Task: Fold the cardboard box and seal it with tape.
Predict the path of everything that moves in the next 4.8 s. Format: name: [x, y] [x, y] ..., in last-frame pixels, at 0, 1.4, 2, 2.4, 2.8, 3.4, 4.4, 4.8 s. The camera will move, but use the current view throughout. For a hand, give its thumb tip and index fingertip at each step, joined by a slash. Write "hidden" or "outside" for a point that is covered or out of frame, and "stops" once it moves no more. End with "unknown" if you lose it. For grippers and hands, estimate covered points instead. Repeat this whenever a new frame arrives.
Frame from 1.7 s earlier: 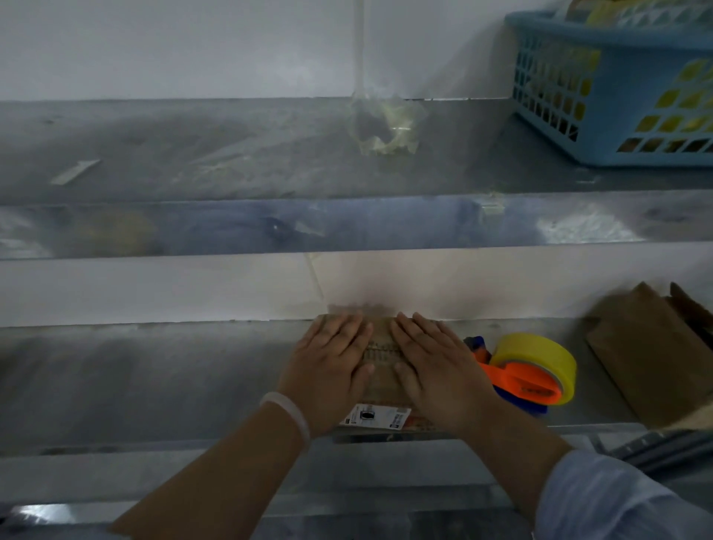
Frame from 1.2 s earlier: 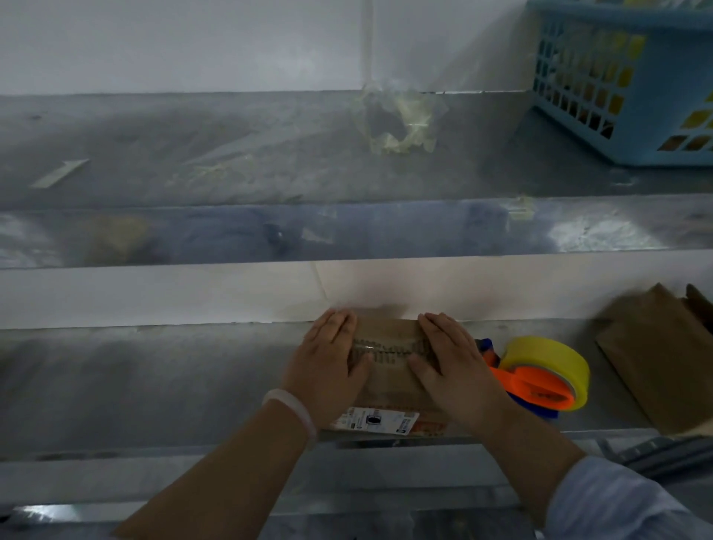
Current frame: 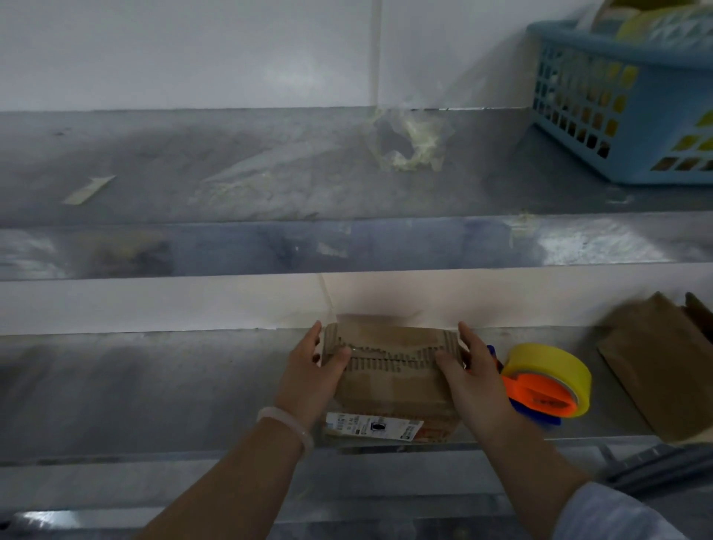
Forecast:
cardboard box with white label: [392, 379] outside outside outside outside hidden hidden hidden
left hand: [346, 347]/[324, 317] outside outside outside outside outside/[135, 461] [672, 402]/[681, 354] [665, 361]/[666, 322]
right hand: [438, 347]/[458, 320] outside outside outside outside outside/[196, 536] outside outside

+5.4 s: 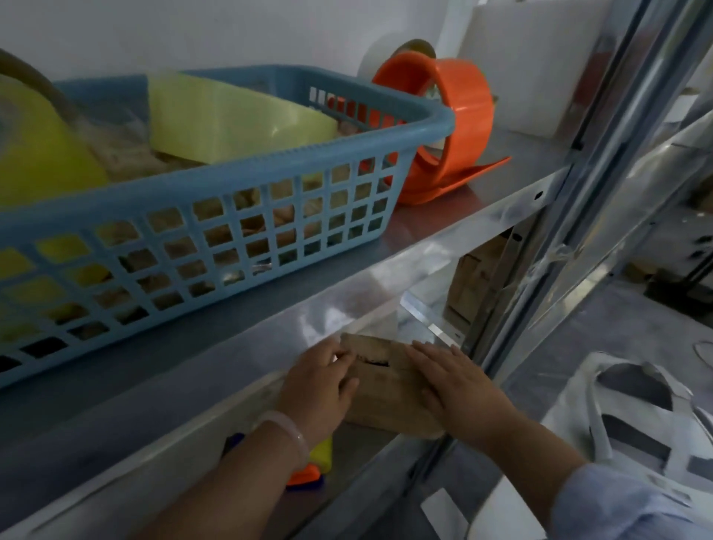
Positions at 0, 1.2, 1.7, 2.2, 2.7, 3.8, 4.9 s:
cardboard box with torn flap: [388, 385] [305, 433] [236, 498] [251, 496] stops
orange and blue tape dispenser with yellow roll: [305, 465] [193, 509] [116, 538] [286, 426] [336, 442] [337, 386] [308, 401]
left hand: [356, 378]/[353, 352] [190, 527]/[151, 515] outside [219, 512]/[238, 434] [211, 437]/[255, 427] [150, 439]/[164, 447] [143, 482]/[154, 490]
right hand: [420, 385]/[406, 344] [324, 451]/[294, 403] [255, 472]/[230, 422] [320, 392]/[268, 410] [342, 436]/[314, 401] [332, 383]/[299, 354] [278, 415]/[246, 400]

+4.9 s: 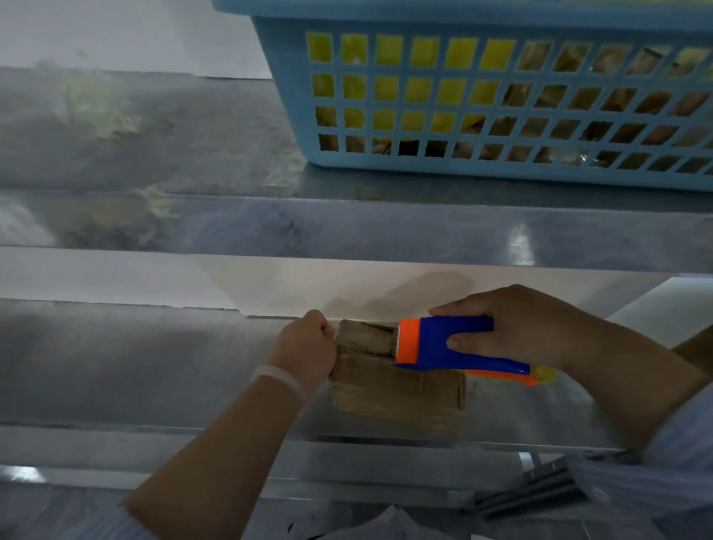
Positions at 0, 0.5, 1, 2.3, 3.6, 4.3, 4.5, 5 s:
cardboard box with torn flap: [396, 379] [396, 379] [393, 378] [401, 377] [366, 375] stops
orange and blue tape dispenser with yellow roll: [468, 347] [463, 347] [464, 347] [494, 352] [488, 371] [496, 372] [527, 377] [505, 382]
left hand: [321, 326]/[326, 335] [321, 328]/[324, 342] [336, 335]/[342, 345] [390, 375]/[384, 316] [363, 395]/[371, 357] [381, 397]/[392, 360] stops
right hand: [443, 338]/[425, 310] [439, 339]/[418, 310] [436, 338]/[420, 314] [475, 347]/[456, 319] [471, 359]/[457, 333] [494, 363]/[471, 332] [528, 372]/[502, 337] [495, 368]/[484, 340]

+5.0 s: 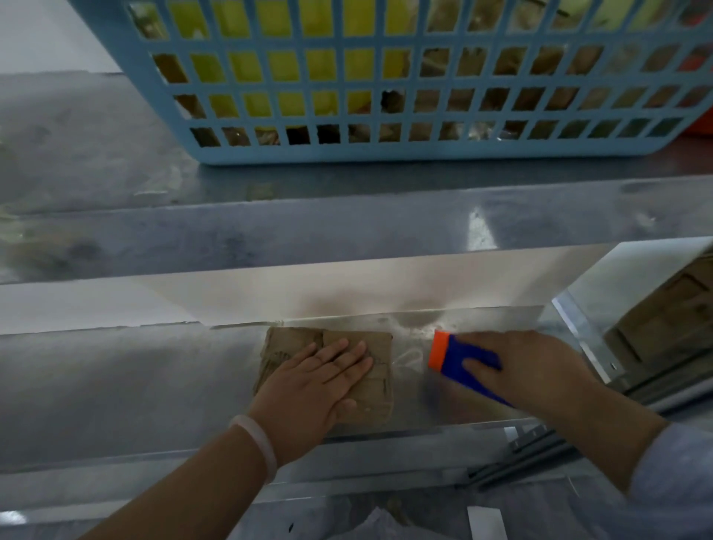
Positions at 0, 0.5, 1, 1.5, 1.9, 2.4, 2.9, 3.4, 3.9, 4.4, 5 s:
cardboard box with torn flap: [330, 374] [329, 374] [324, 376] [324, 377] [322, 375] [322, 372] [319, 374] [321, 371] [321, 373] [315, 367] [324, 358]
orange and blue tape dispenser with yellow roll: [474, 365] [502, 338] [480, 356] stops
left hand: [351, 395]/[361, 359] [352, 396]/[361, 360] [353, 398]/[367, 349] [345, 382]/[350, 334] [286, 345]/[262, 318] [273, 339]/[266, 319] [307, 386]/[320, 357] [302, 358]/[299, 320] [283, 370]/[289, 333] [331, 429]/[306, 365] [467, 372]/[472, 385]
right hand: [464, 352]/[452, 324] [494, 377]/[480, 340] [457, 399]/[445, 356] [373, 358]/[399, 328] [372, 344]/[386, 326] [372, 346]/[390, 321] [340, 390]/[333, 349] [361, 360]/[369, 325] [373, 337]/[383, 309] [342, 363]/[363, 328] [496, 363]/[505, 328]

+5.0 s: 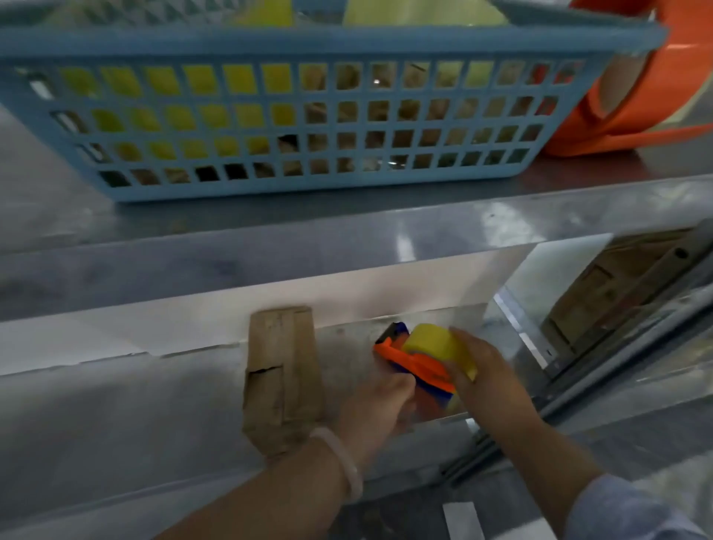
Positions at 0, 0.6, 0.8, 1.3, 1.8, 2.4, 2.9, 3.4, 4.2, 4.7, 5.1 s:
orange and blue tape dispenser with yellow roll: [426, 359] [434, 361] [442, 369] [384, 377] [350, 430] [402, 429] [384, 413] [384, 407] [388, 412] [369, 413] [388, 418]
left hand: [416, 372]/[422, 384] [416, 364]/[426, 362] [400, 372]/[417, 364] [317, 399]/[336, 375] [291, 384]/[307, 393] [204, 411]/[212, 417] [239, 409]/[247, 419] [303, 419]/[307, 394] [301, 425]/[313, 407] [306, 427]/[316, 408] [306, 429]/[316, 408]
right hand: [444, 361]/[451, 327] [497, 356]/[479, 343] [469, 368]/[427, 362] [422, 361]/[395, 369] [363, 431]/[346, 382] [416, 436]/[388, 387] [384, 406]/[362, 370] [384, 403]/[360, 370] [374, 406]/[349, 371] [353, 400]/[332, 370] [365, 403]/[346, 379]

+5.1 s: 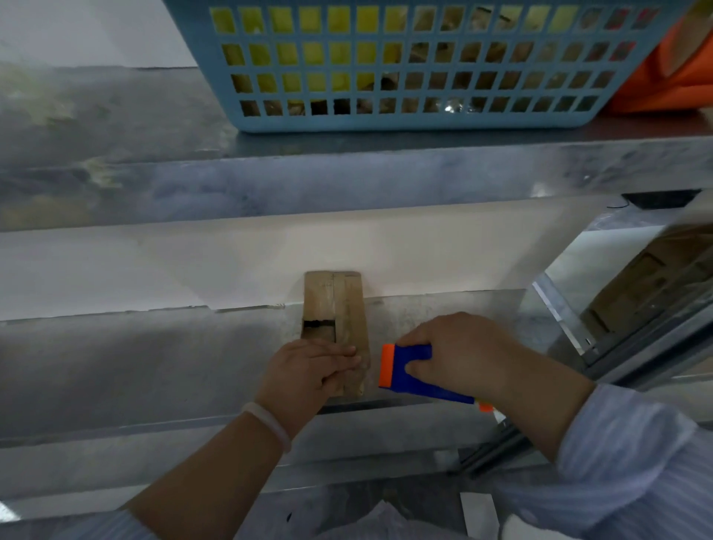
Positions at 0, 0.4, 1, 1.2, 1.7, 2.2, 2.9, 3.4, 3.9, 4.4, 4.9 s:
cardboard box with torn flap: [335, 331] [333, 325] [332, 322] [329, 322] [328, 325] [326, 324] [328, 326] [326, 327] [326, 328] [330, 332] [310, 337]
orange and blue tape dispenser with yellow roll: [426, 373] [456, 354] [473, 324] [460, 334] stops
left hand: [347, 379]/[358, 360] [351, 370]/[358, 360] [346, 371]/[355, 355] [346, 368]/[353, 354] [344, 364]/[350, 356] [324, 365]/[326, 351] [275, 355]/[269, 319] [297, 332]/[305, 317] [310, 332]/[305, 316] [293, 334]/[323, 344] [262, 327]/[259, 319]
right hand: [405, 356]/[387, 336] [443, 322]/[431, 309] [476, 356]/[459, 327] [449, 385]/[442, 352] [361, 340]/[353, 334] [343, 361]/[343, 343] [365, 358]/[362, 319] [344, 338]/[334, 332] [330, 336]/[328, 331] [350, 335]/[342, 328] [355, 321]/[382, 302]

